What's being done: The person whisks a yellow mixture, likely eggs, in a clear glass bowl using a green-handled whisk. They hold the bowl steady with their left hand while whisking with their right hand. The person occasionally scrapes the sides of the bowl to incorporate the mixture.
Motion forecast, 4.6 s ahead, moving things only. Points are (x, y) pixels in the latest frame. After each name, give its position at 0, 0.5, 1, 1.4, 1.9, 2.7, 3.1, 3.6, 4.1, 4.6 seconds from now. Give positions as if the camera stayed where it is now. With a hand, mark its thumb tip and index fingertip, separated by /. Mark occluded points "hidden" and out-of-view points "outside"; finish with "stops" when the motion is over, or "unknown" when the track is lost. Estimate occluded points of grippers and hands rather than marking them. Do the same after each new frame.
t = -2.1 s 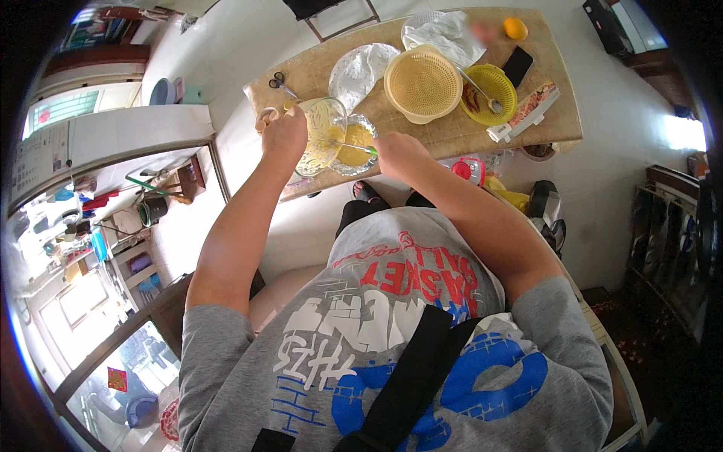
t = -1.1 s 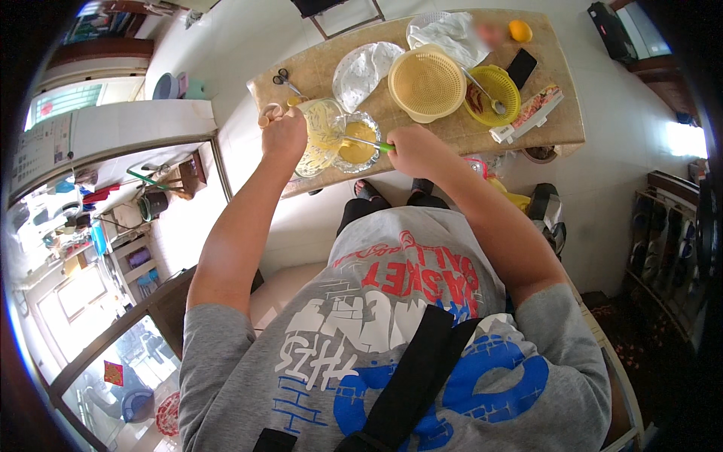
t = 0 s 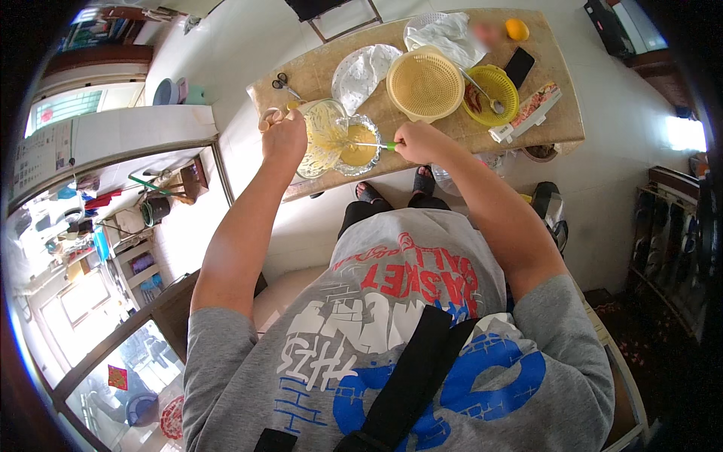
green-handled whisk: (373, 145) (374, 145) (376, 145) (373, 149) (382, 141) (356, 139) (363, 146) (368, 148) (365, 144) (381, 142)
right hand: (398, 147)/(399, 144) (398, 147)/(398, 146) (399, 148)/(402, 152) (395, 148)/(398, 152) (403, 146)/(405, 154) (387, 144)/(391, 152) (388, 147)/(393, 147) (389, 152)/(395, 152) (389, 149)/(398, 150) (407, 148)/(416, 156)

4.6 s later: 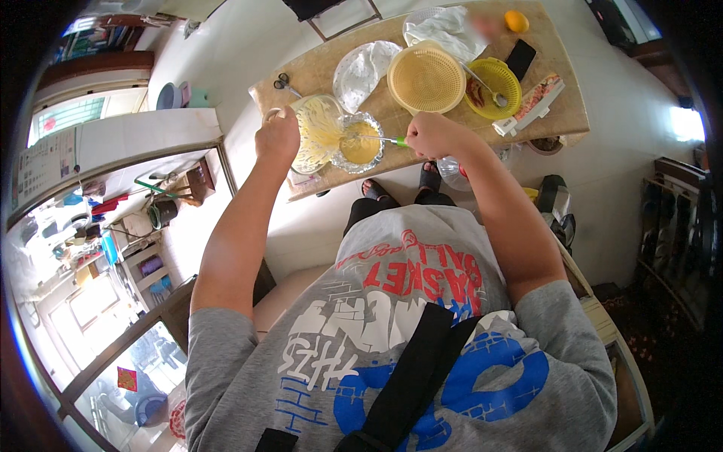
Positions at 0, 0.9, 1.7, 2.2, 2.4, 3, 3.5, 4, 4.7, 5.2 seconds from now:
clear glass mixing bowl: (313, 133) (314, 140) (309, 145) (316, 148) (319, 147) (320, 143) (319, 146) (320, 157) (328, 163) (332, 163)
green-handled whisk: (383, 139) (386, 152) (385, 153) (375, 156) (354, 162) (343, 173) (340, 179) (339, 186) (355, 181) (362, 179)
left hand: (286, 125)/(283, 114) (280, 136)/(280, 116) (277, 146)/(276, 139) (284, 151)/(281, 141) (286, 152)/(284, 143) (289, 151)/(290, 148) (290, 157)/(284, 155) (295, 173)/(285, 168) (305, 188)/(288, 181) (300, 179)/(295, 169)
right hand: (408, 144)/(418, 151) (403, 162)/(410, 165) (410, 166)/(415, 168) (397, 168)/(401, 168) (376, 171)/(377, 179) (346, 182)/(350, 187) (327, 179)/(330, 191) (330, 190)/(328, 194) (348, 192)/(346, 192) (357, 192)/(356, 193)

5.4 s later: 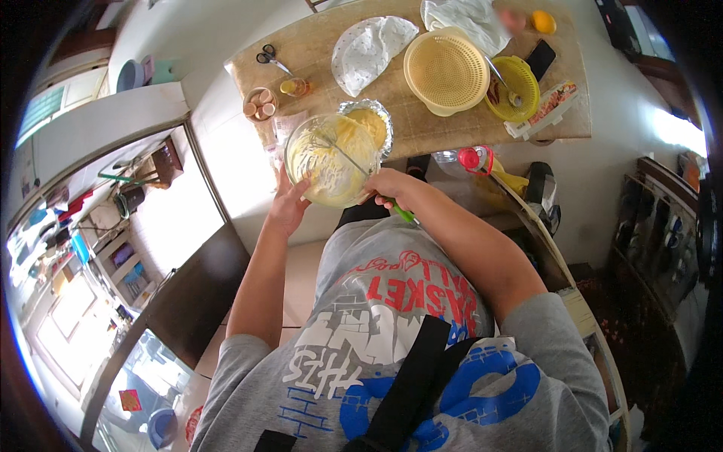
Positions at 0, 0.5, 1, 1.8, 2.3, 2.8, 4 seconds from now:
clear glass mixing bowl: (332, 159) (335, 157) (341, 163) stops
green-handled whisk: (367, 176) (369, 174) (379, 178) stops
left hand: (303, 176)/(293, 157) (301, 153)/(311, 143) (305, 153)/(321, 149) (314, 152)/(327, 153) stops
right hand: (363, 189)/(359, 192) (364, 192)/(362, 195) (385, 186)/(393, 194) (392, 190)/(398, 194) (393, 186)/(398, 191) stops

